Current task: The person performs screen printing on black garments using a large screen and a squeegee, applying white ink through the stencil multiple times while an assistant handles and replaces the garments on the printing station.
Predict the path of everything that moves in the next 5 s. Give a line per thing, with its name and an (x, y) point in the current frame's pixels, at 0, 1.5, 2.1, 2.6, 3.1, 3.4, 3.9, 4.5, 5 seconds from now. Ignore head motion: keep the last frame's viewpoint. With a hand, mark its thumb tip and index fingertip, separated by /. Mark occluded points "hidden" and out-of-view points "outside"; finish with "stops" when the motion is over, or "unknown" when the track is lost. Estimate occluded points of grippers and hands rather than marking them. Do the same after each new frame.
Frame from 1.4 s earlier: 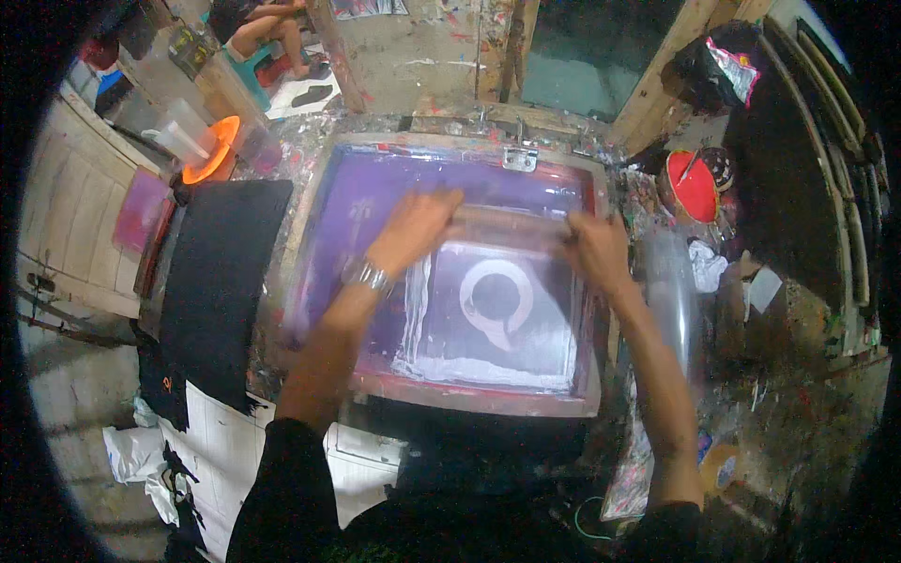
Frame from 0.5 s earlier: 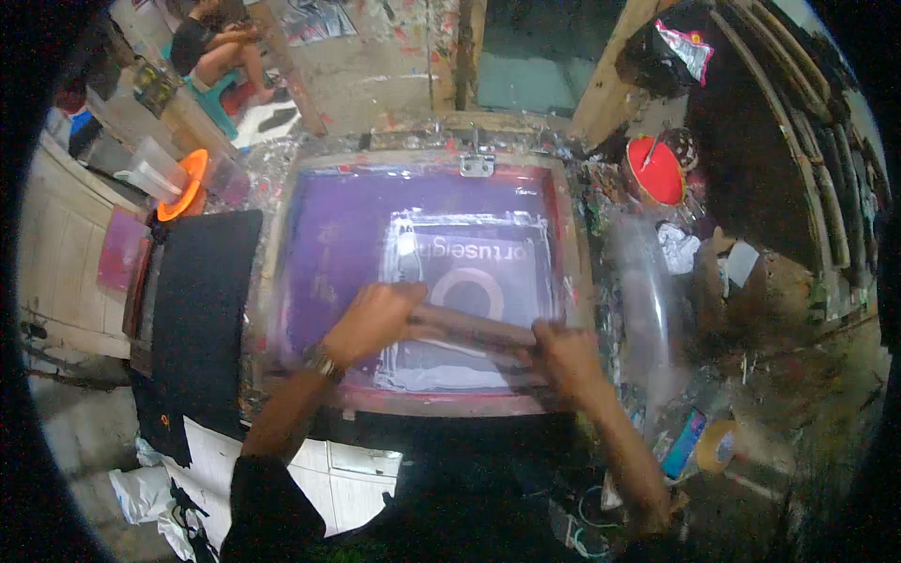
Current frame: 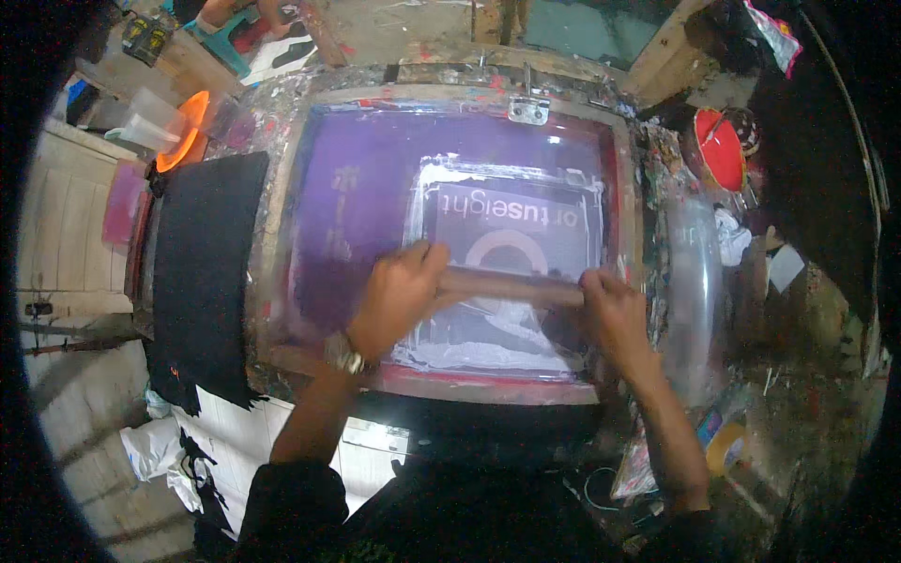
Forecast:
wooden screen frame with purple mesh: (450, 246) (453, 9) (430, 1) outside outside outside outside (471, 245) (468, 233)
wooden squeegee: (507, 289) hidden hidden hidden hidden hidden hidden (535, 326) (551, 203)
black garment panel: hidden (488, 276) (503, 264) (324, 225) (247, 273) (227, 277) stops
left hand: (451, 295)/(434, 266) (471, 154)/(479, 140) (481, 108)/(495, 117) (165, 284)/(160, 272) (206, 334)/(192, 328) (557, 275)/(553, 226) (569, 267)/(560, 213) (444, 387)/(435, 359) (441, 386)/(440, 370)

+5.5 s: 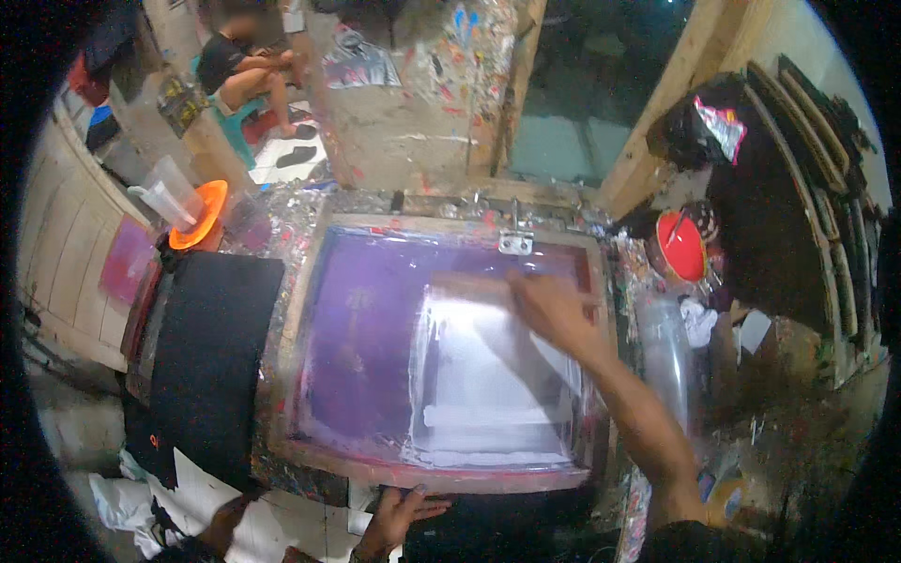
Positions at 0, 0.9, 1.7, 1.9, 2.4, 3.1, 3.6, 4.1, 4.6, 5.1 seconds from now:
wooden screen frame with purple mesh: (446, 352) (443, 354) (455, 369) (452, 372) (516, 211) (498, 154) (468, 151) (462, 141) (485, 133) (465, 366)
wooden squeegee: (512, 290) (513, 452) (499, 460) (510, 452) (635, 192) (584, 13) (588, 27) (579, 4) (590, 13) (543, 439)
black garment panel: (489, 388) (489, 388) (489, 388) (489, 388) (489, 388) (495, 391) (500, 402) (245, 394) hidden hidden
left hand: (418, 487)/(424, 481) (409, 481)/(426, 482) (407, 479)/(418, 480) (409, 484)/(416, 479) outside (474, 287)/(481, 270) (438, 249)/(458, 245) (147, 429)/(119, 420) (526, 385)/(519, 337) (407, 478)/(391, 437)
right hand: (512, 308)/(520, 291) (502, 450)/(511, 422) (501, 468)/(506, 441) (502, 461)/(527, 442) (654, 252)/(707, 182) (620, 34)/(658, 55) (608, 45)/(647, 66) (601, 10)/(628, 27) (597, 5)/(624, 25) (520, 441)/(553, 406)

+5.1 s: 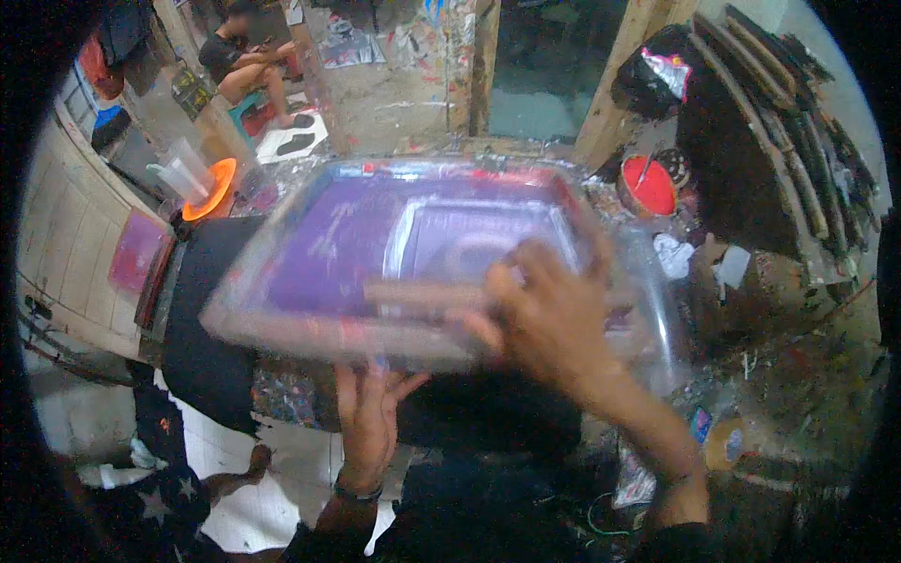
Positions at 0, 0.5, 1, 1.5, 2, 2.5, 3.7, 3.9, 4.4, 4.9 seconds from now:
wooden screen frame with purple mesh: (429, 260) (421, 275) (422, 273) (425, 273) (429, 275) (429, 278) (450, 103) (445, 93) (439, 88) (402, 82)
wooden squeegee: (493, 298) (477, 299) (483, 259) (477, 299) (471, 350) (482, 339) outside outside outside outside
black garment panel: hidden hidden hidden hidden hidden hidden (477, 319) (483, 316) (264, 320) hidden
left hand: (374, 360)/(365, 329) (398, 397)/(406, 390) (400, 404)/(410, 408) (397, 402)/(408, 408) (395, 403)/(405, 407) (392, 403)/(404, 408) (447, 202)/(452, 193) (426, 170)/(436, 177) (138, 320)/(123, 322) (468, 330)/(456, 281)
right hand: (471, 301)/(497, 264) (481, 305)/(476, 287) (480, 264)/(484, 246) (479, 299)/(473, 280) (483, 345)/(480, 325) (478, 345)/(483, 322) outside/(551, 19) outside/(544, 2) outside outside

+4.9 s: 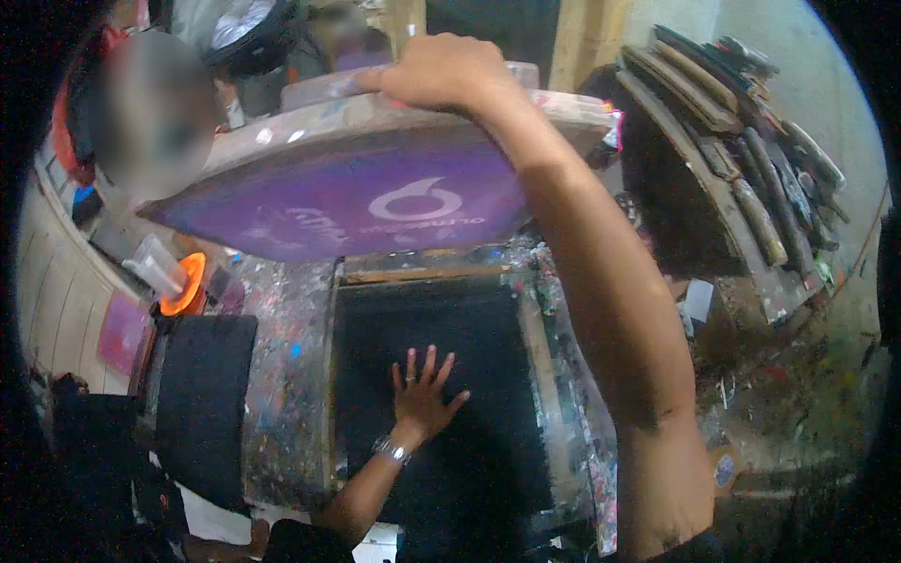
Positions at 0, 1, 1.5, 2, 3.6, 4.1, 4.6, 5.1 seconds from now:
wooden screen frame with purple mesh: (380, 183) (381, 365) (386, 366) (392, 367) (362, 203) (448, 174) (449, 175) (459, 264)
wooden squeegee: (401, 82) (438, 322) (448, 425) (444, 416) (406, 98) (457, 88) (511, 83) (541, 216)
black garment panel: (439, 394) hidden hidden hidden (375, 396) (272, 403) (259, 406) (259, 406)
left hand: (467, 396)/(450, 355) (390, 482)/(397, 478) unknown
right hand: (358, 92)/(417, 79) (432, 338)/(439, 323) (444, 433)/(451, 408) (436, 424)/(444, 404) (436, 98)/(483, 92) (552, 73)/(571, 73) (499, 77)/(522, 71) (535, 229)/(563, 185)

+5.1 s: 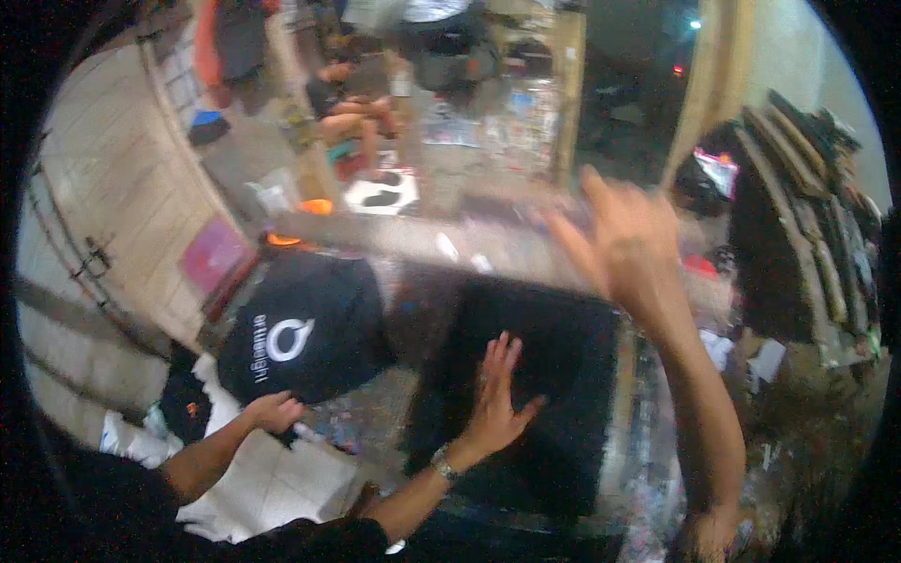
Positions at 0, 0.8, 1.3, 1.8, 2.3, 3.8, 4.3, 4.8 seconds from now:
wooden screen frame with purple mesh: (500, 253) (478, 341) (497, 332) (484, 348) stops
wooden squeegee: (563, 218) (546, 321) (542, 388) (538, 333) (555, 398) (521, 345) (523, 371) (511, 418)
left hand: (532, 402)/(513, 354) (455, 436)/(460, 435) (467, 425)/(469, 432) (437, 459)/(441, 447) (399, 481)/(425, 435) (306, 474)/(299, 415) (482, 367)/(476, 344) (468, 413)/(463, 394)
right hand: (552, 226)/(593, 197) (529, 334)/(541, 320) (526, 398)/(537, 375) (531, 349)/(541, 331) (543, 409)/(566, 401) (511, 357)/(529, 341) (568, 372)/(573, 362) (569, 410)/(569, 400)

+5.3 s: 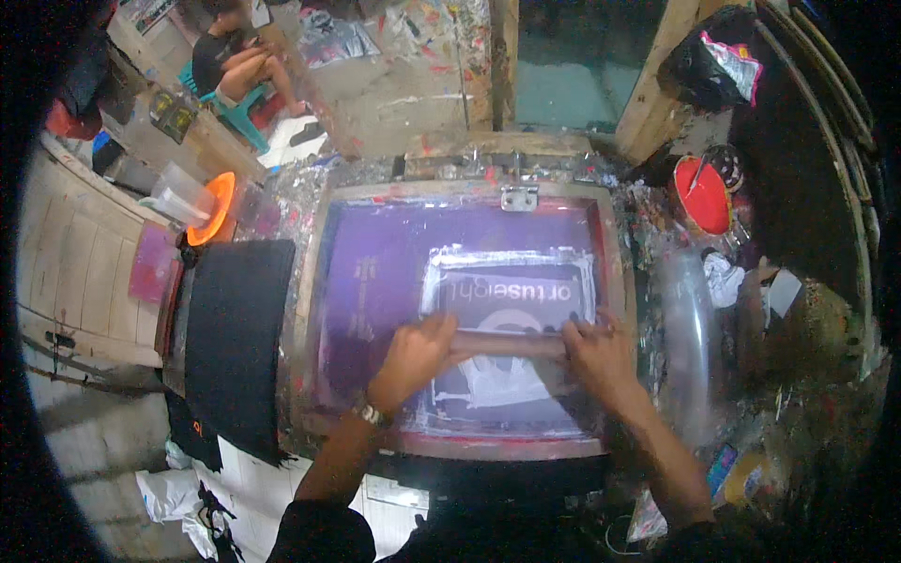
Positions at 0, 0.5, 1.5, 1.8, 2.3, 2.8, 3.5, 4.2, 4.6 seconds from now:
wooden screen frame with purple mesh: (458, 317) (458, 310) (472, 109) (441, 95) (461, 78) (438, 108) (460, 304) (466, 301) (470, 304)
wooden squeegee: (507, 345) (508, 418) outside outside outside outside (524, 379) (525, 330) (523, 343)
black garment panel: hidden hidden (508, 354) (492, 359) (246, 432) (246, 432) hidden hidden hidden
left hand: (463, 353)/(446, 330) (417, 442)/(390, 414) (434, 230)/(435, 223) (324, 232)/(318, 229) (485, 390)/(466, 352) (568, 355)/(547, 304) (459, 436)/(461, 420) (458, 439)/(465, 434) (458, 444)/(467, 438)
right hand: (569, 348)/(573, 334) (532, 433)/(552, 413) outside outside outside (573, 6)/(625, 2) (527, 369)/(534, 353) (534, 340)/(541, 322) (528, 352)/(539, 333)

